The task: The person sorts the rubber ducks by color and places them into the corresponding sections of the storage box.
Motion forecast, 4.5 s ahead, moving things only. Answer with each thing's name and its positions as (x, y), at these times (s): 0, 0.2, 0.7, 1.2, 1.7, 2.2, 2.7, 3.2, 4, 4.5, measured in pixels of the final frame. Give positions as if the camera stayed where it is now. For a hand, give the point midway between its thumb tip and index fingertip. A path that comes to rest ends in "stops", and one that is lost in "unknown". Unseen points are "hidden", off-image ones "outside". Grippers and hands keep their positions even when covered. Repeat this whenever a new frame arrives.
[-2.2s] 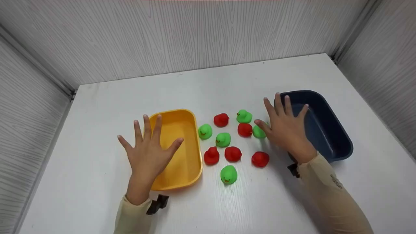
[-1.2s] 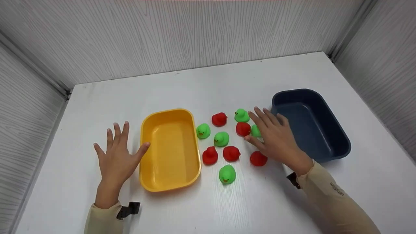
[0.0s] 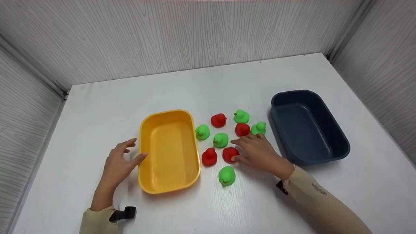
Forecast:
red rubber duck: (230, 155) (230, 155) (230, 154) (231, 147) (219, 143) (200, 153) (184, 162) (176, 170) (175, 173) (176, 174)
right hand: (230, 147) (230, 149) (230, 151) (232, 143) (220, 140) (200, 149) (185, 157) (177, 165) (175, 168) (175, 160)

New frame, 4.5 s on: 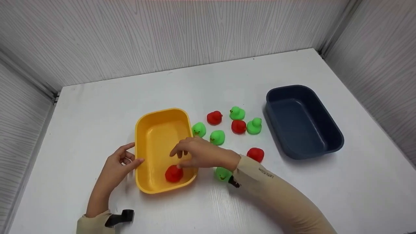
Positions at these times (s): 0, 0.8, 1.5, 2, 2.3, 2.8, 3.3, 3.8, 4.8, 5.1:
red rubber duck: (208, 153) (208, 153) (208, 153) (208, 153) (208, 155) (208, 156) (209, 148) (203, 143) (173, 150) (164, 155)
right hand: (172, 159) (202, 137) (205, 145) (204, 147) (204, 149) (205, 149) (207, 142) (203, 138) (174, 144) (165, 150)

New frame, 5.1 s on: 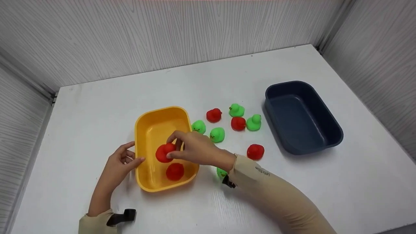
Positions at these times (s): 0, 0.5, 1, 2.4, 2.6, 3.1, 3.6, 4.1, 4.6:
red rubber duck: (165, 153) (158, 158) (157, 161) stops
right hand: (166, 148) (158, 154) (156, 156) (156, 145) (159, 142) (193, 128) (242, 122) (256, 134) (253, 145)

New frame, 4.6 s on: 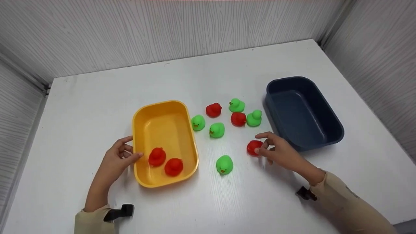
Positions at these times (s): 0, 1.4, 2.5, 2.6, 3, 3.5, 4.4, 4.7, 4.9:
red rubber duck: (255, 148) (253, 141) (221, 127) (216, 128) (198, 127) (185, 128) (179, 139) (179, 143) (180, 144)
right hand: (253, 141) (252, 138) (220, 124) (214, 125) (196, 125) (181, 126) (177, 137) (176, 140) (176, 141)

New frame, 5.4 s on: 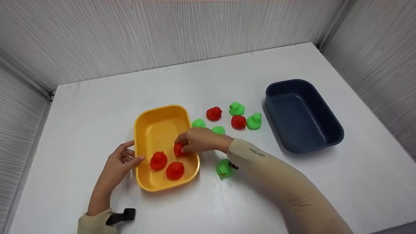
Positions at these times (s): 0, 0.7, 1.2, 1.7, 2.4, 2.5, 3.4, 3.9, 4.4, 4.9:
red rubber duck: (239, 122) (239, 122) (239, 122) (239, 122) (239, 122) (239, 122) (238, 122) (236, 121) (228, 121) (211, 123)
right hand: (176, 145) (178, 136) (204, 116) (226, 112) (236, 115) (237, 116) (238, 119) (236, 118) (228, 117) (211, 118)

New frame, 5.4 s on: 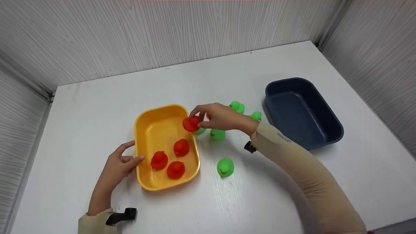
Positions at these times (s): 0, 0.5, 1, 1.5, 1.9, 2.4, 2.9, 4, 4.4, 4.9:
red rubber duck: (192, 124) (174, 128) (165, 131) (165, 136) stops
right hand: (192, 119) (175, 124) (164, 128) (163, 132) (163, 133) (162, 129) (172, 106) (212, 102) (213, 106) (213, 110)

